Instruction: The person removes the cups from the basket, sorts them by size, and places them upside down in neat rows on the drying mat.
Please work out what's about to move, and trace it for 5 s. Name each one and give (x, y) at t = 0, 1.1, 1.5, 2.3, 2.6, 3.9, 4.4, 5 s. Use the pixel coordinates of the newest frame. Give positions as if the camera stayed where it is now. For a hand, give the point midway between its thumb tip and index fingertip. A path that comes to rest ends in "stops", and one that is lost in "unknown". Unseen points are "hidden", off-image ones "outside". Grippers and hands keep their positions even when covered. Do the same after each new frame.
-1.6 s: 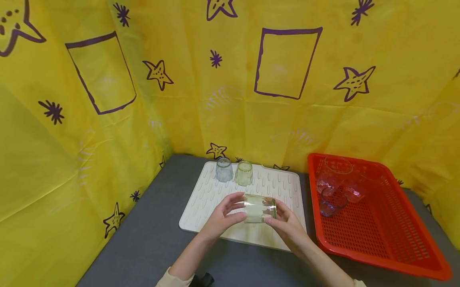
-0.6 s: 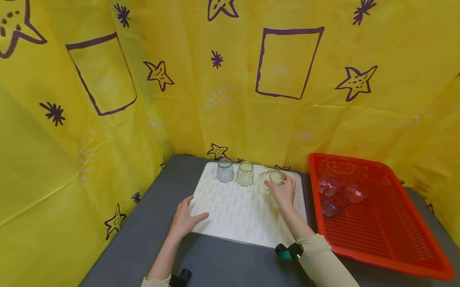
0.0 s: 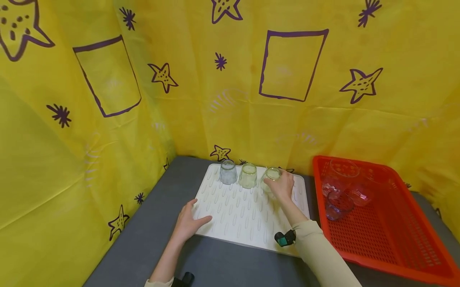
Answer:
small blue-gray glass: (338, 206) (338, 206) (338, 206) (338, 206) (338, 206) (339, 205) (343, 200) (345, 192)
right hand: (270, 176) (270, 174) (273, 169) (317, 174) (339, 186) (344, 204) (347, 196) (350, 186)

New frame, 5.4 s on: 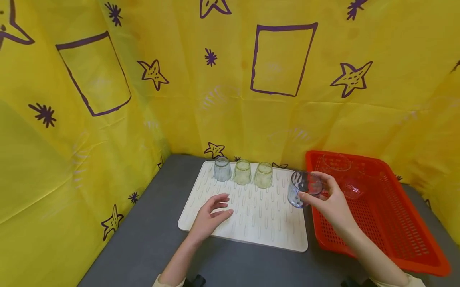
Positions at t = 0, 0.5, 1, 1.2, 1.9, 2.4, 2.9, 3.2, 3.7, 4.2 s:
small blue-gray glass: (304, 189) (271, 201) (262, 210) (260, 211) (254, 210) (255, 204) (262, 203) (259, 207) (257, 202) (258, 199)
left hand: (228, 205) (245, 210) (253, 214) (255, 214) (252, 211) (249, 204) (249, 198) (252, 201) (249, 198) (249, 194)
right hand: (307, 183) (270, 198) (261, 208) (258, 211) (261, 210) (258, 209) (260, 207) (260, 210) (261, 203) (263, 198)

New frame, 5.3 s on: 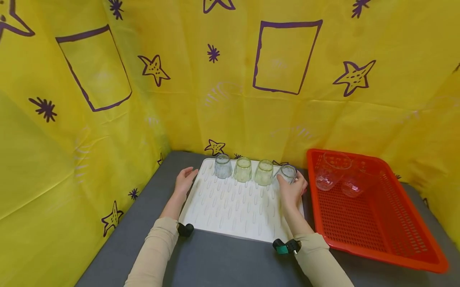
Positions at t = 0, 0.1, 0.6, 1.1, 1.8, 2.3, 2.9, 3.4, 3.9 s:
tall pink glass: (358, 181) (358, 181) (358, 181) (358, 181) (358, 181) (358, 181) (358, 181) (360, 181) (376, 173)
left hand: (191, 170) (192, 171) (194, 175) stops
right hand: (286, 174) (286, 174) (285, 174) (285, 173) (302, 154) (368, 158) (373, 169) (372, 169) (388, 161)

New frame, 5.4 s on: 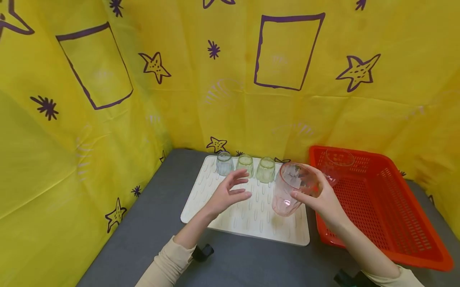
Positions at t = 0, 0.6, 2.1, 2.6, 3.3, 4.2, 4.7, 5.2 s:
tall pink glass: (293, 189) (270, 203) (265, 199) (262, 207) (259, 199) (247, 194) (229, 188) (220, 186)
left hand: (245, 182) (266, 203) (250, 193) (248, 198) (237, 193) (224, 188) (193, 185) (191, 188)
right hand: (295, 180) (269, 195) (267, 208) (268, 214) (272, 201) (260, 187) (234, 181) (218, 179)

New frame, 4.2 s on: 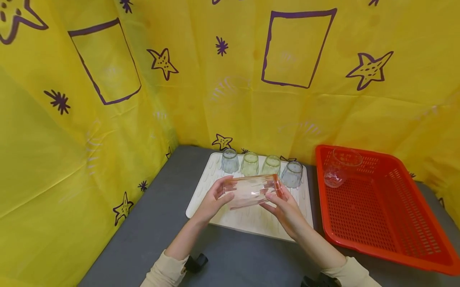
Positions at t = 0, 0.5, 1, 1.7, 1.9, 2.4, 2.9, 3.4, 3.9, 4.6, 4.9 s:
tall pink glass: (252, 192) (235, 186) (226, 184) (221, 184) stops
left hand: (230, 185) (198, 181) (197, 185) (198, 187) unknown
right hand: (266, 185) (240, 179) (224, 176) (216, 177) (216, 178) (225, 173) (257, 167) (316, 151) (358, 154) (349, 159) (346, 158)

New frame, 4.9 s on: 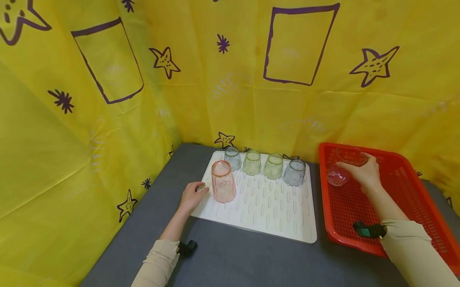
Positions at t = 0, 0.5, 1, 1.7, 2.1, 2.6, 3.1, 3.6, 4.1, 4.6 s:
tall clear glass: (344, 167) (345, 168) (356, 160) (347, 160) (336, 167) (319, 178) (296, 191) (282, 202) (275, 207) (269, 199)
left hand: (203, 188) (202, 189) (202, 189) (201, 187) (198, 181) (203, 173) (251, 194) (269, 202) (270, 205) (261, 196)
right hand: (350, 157) (351, 158) (362, 149) (353, 146) (341, 152) (320, 166) (296, 183) (280, 197) (272, 204) (278, 201)

